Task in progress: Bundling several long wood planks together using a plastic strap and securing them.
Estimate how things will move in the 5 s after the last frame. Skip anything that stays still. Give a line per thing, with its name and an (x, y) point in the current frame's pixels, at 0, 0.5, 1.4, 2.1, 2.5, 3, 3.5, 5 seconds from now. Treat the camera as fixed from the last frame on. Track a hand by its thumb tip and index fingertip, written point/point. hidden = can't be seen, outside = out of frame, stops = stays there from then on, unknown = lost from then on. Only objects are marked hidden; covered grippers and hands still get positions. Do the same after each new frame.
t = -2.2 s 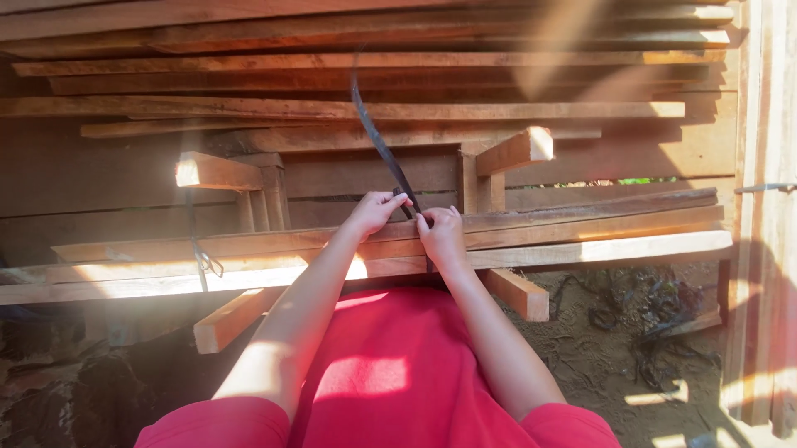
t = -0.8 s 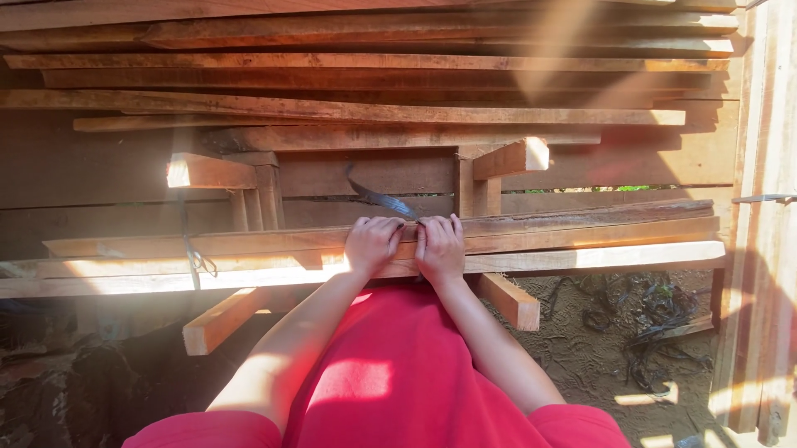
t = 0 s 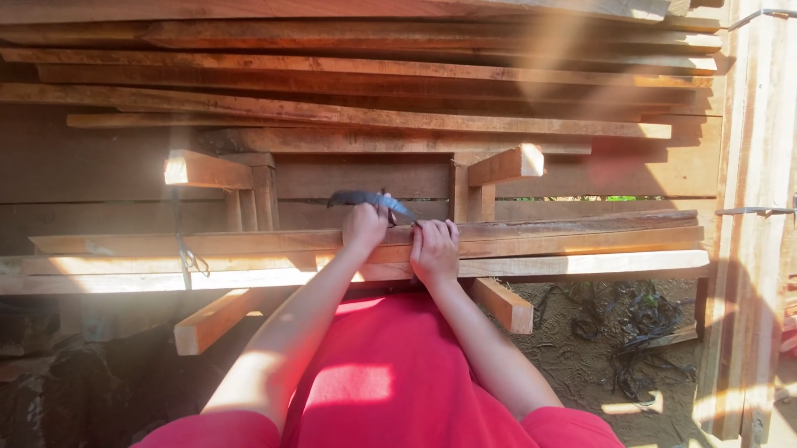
dark plastic strap with long tail: (401, 212) (409, 195) (399, 200) (410, 207) (409, 212) (400, 210) (406, 216) (406, 208)
left hand: (387, 210)/(380, 227) (398, 194)/(400, 197) (403, 201)/(400, 202) (398, 203)/(399, 214) (407, 211)/(410, 207) (403, 217)/(404, 211) (405, 217)/(403, 211) (402, 203)/(398, 205)
right hand: (416, 230)/(414, 228) (422, 214)/(413, 205) (405, 205)/(405, 225) (412, 204)/(406, 217) (412, 203)/(410, 215) (405, 212)/(410, 214) (413, 223)/(408, 214) (406, 215)/(404, 207)

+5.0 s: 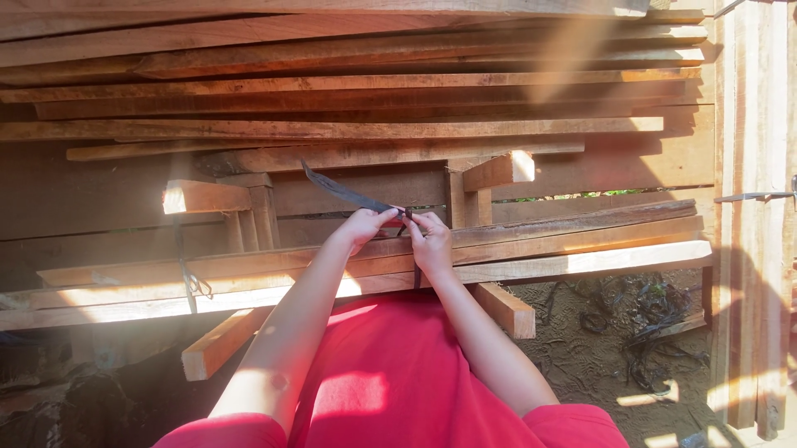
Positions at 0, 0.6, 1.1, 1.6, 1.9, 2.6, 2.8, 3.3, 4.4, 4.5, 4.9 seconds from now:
dark plastic strap with long tail: (403, 215) (401, 230) (404, 230) (407, 230) (405, 232) (406, 227) stops
left hand: (400, 209)/(396, 212) (395, 194)/(401, 204) (404, 228)/(403, 235) (405, 226)/(403, 231) (405, 225)/(404, 227) (411, 219)/(412, 226) (409, 221)/(409, 225) (405, 221)/(401, 225) stops
right hand: (404, 222)/(402, 215) (401, 257)/(405, 262) (399, 258)/(401, 257) (404, 242)/(406, 248) (404, 245)/(406, 249) (401, 258)/(401, 259) (401, 262)/(403, 263) (402, 255)/(403, 255) (412, 232)/(403, 240) (411, 224)/(403, 234) (410, 228)/(404, 241)

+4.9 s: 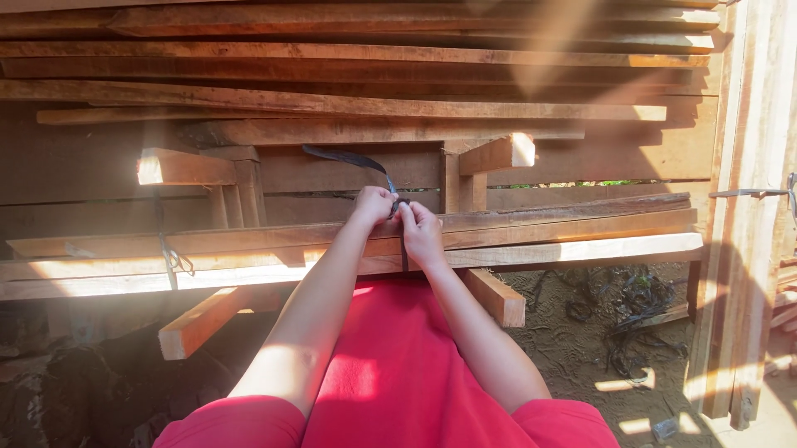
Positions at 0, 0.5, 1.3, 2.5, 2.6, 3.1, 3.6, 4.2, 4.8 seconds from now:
right hand: (403, 209)/(396, 223) (400, 224)/(389, 226) (389, 206)/(387, 206) (395, 215)/(403, 208) (394, 215)/(394, 203) (400, 215)/(398, 211) (401, 215)/(399, 208) (395, 216)/(396, 221) (396, 215)/(401, 212)

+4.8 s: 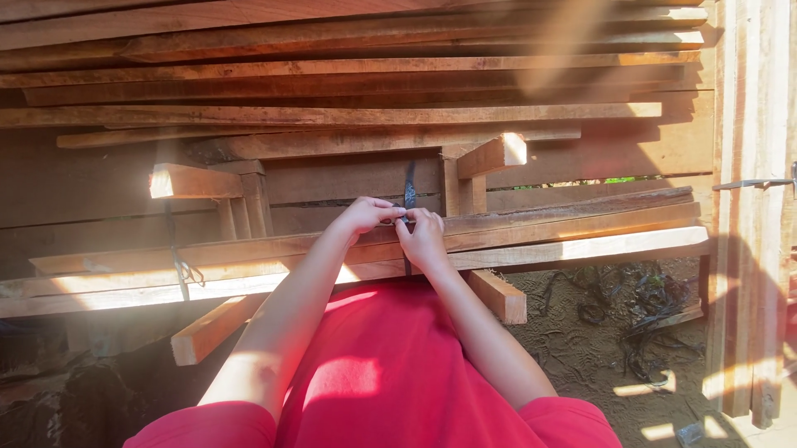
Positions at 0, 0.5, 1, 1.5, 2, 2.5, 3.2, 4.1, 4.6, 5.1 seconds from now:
dark plastic strap with long tail: (407, 217) (402, 213) (400, 225) (401, 225) (402, 226) (402, 228) (405, 223) (396, 228) (400, 228) (391, 221)
left hand: (404, 213)/(402, 211) (402, 203)/(399, 206) (401, 203)/(397, 203) (408, 207)/(405, 211) (402, 202)/(402, 205) (404, 200)/(405, 205) (403, 204)/(407, 204) (398, 208)/(396, 213) (403, 210)/(404, 208) (321, 252)/(309, 233)
right hand: (399, 222)/(404, 219) (401, 222)/(408, 227) (401, 245)/(407, 253) (391, 243)/(405, 249) (399, 238)/(408, 248) (397, 241)/(407, 253) (398, 240)/(404, 253) (398, 242)/(401, 239) (395, 245)/(401, 245) (364, 223)/(373, 222)

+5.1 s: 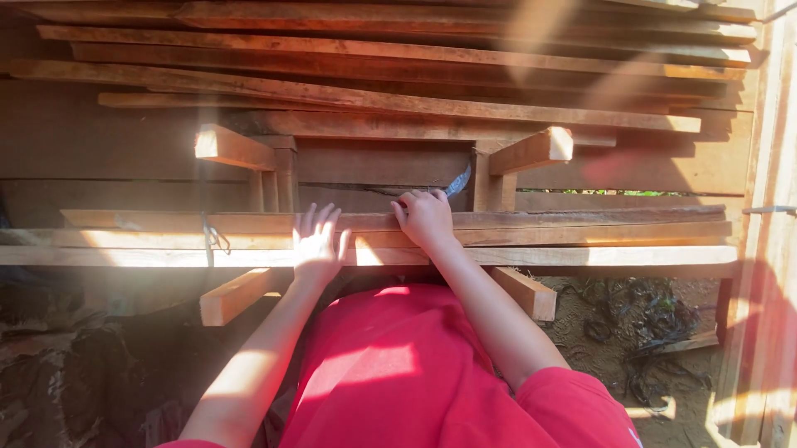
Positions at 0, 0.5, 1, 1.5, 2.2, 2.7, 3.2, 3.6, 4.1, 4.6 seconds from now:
dark plastic strap with long tail: (451, 192) (451, 192) (451, 192) (451, 192) (451, 192) (451, 192) (451, 192) (451, 192) (430, 202) (429, 204)
left hand: (348, 230)/(338, 211) (314, 259)/(319, 269) (310, 242)/(323, 238) (353, 231)/(351, 226) (407, 276)/(409, 211) (399, 272)/(411, 212) (401, 271)/(409, 209) (411, 267)/(409, 210) (428, 217)/(423, 216) (411, 218)/(412, 214)
right hand: (394, 206)/(402, 207) (349, 228)/(386, 225) (343, 227)/(377, 224) (350, 223)/(378, 219) (462, 218)/(482, 201) (429, 243)/(449, 221) (446, 271)/(437, 217) (437, 261)/(437, 216) (429, 206)/(428, 210) (421, 183)/(433, 168)

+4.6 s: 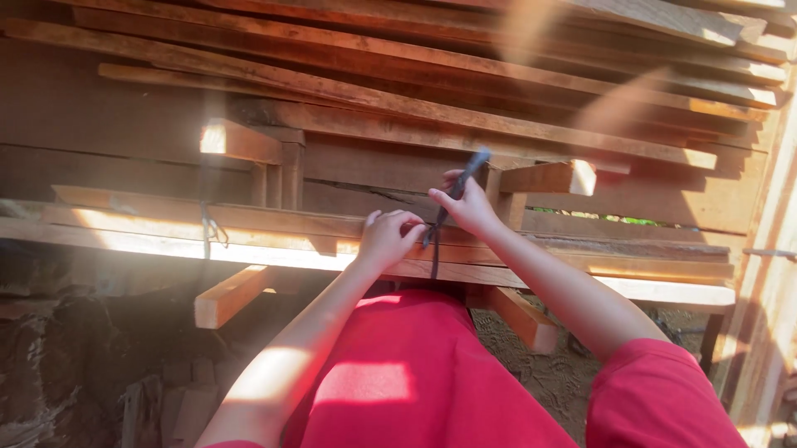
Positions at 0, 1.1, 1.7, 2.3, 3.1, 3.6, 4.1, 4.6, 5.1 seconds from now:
bundle of long wood planks: (380, 248) (380, 248) (374, 240) (383, 243) (379, 234) (378, 230) (377, 209) stops
dark plastic strap with long tail: (440, 218) (402, 253) stops
thin dark plastic strap: (209, 227) (204, 207) stops
left hand: (418, 228)/(419, 223) (200, 184)/(209, 197) (137, 245)/(160, 261) (308, 242)/(323, 239) (307, 241)/(330, 240) (317, 217)/(337, 221) (322, 205)/(348, 209) (342, 201)/(363, 227) (348, 154)/(339, 171)
right hand: (432, 193)/(446, 178) (211, 212)/(224, 208) (324, 214)/(353, 220) (355, 237)/(385, 227) (375, 249)/(384, 217) (354, 229)/(382, 217) (371, 244)/(378, 176) (381, 195)/(395, 177) (425, 157)/(460, 186)

